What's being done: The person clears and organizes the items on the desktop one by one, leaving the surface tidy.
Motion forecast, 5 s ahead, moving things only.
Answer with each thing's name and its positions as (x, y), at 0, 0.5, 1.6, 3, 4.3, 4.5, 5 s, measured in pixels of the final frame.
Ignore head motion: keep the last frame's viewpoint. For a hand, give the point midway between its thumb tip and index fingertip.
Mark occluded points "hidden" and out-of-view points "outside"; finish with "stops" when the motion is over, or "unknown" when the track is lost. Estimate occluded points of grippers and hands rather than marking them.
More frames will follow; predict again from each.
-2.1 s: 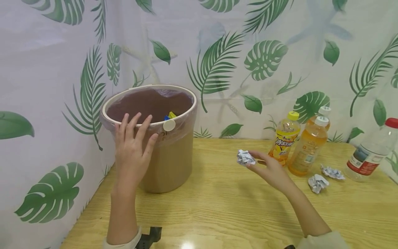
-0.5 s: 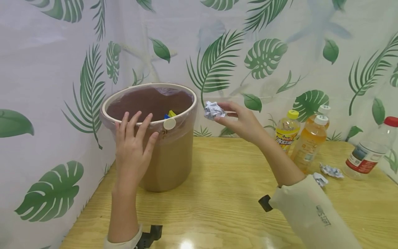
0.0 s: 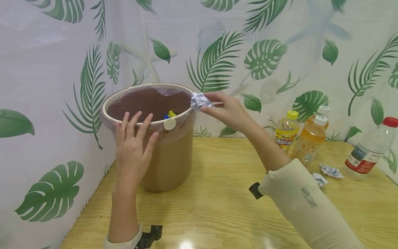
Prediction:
crumpled paper ball: (200, 102) (185, 98) (178, 100) hidden hidden hidden hidden
right hand: (208, 105) (195, 101) (188, 103) (225, 117) (315, 162) (316, 164) (313, 173)

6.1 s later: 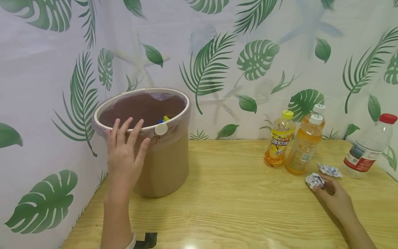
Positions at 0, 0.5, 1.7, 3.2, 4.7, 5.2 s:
crumpled paper ball: (315, 181) (315, 181) (303, 177) (262, 152) (224, 125) (206, 115)
right hand: (313, 176) (315, 176) (304, 172) (265, 150) (232, 126) (216, 116)

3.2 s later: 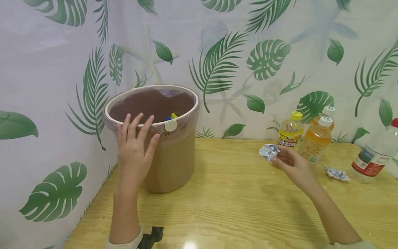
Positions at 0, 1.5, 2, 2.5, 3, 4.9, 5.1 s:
crumpled paper ball: (269, 152) (233, 124) (217, 113) (196, 102) (183, 101) hidden hidden
right hand: (273, 150) (240, 125) (225, 115) (206, 105) (194, 103) (191, 105) (191, 105)

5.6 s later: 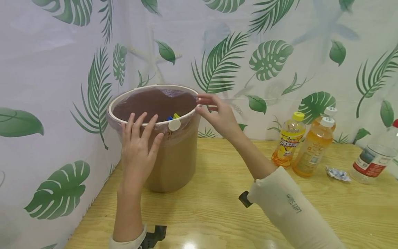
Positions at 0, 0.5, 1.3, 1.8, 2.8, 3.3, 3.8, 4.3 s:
right hand: (204, 105) (248, 114) (331, 130) (343, 145) (335, 165) unknown

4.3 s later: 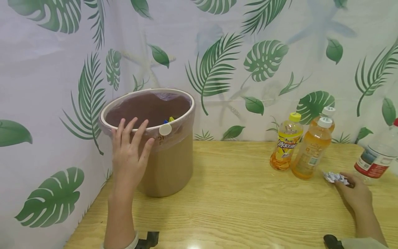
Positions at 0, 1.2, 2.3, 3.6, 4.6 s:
flattened crumpled paper wad: (336, 178) (344, 161) (329, 148) (268, 148) (227, 118)
right hand: (334, 172) (340, 155) (327, 143) (271, 143) (235, 115)

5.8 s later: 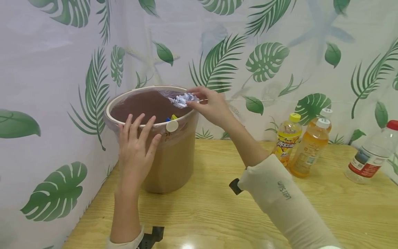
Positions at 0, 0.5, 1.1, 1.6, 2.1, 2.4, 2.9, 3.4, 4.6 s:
flattened crumpled paper wad: (184, 100) (178, 104) (179, 114) hidden hidden hidden hidden hidden hidden
right hand: (195, 101) (189, 104) (190, 106) (191, 106) (211, 103) (240, 103) (299, 110) (323, 126) (311, 141)

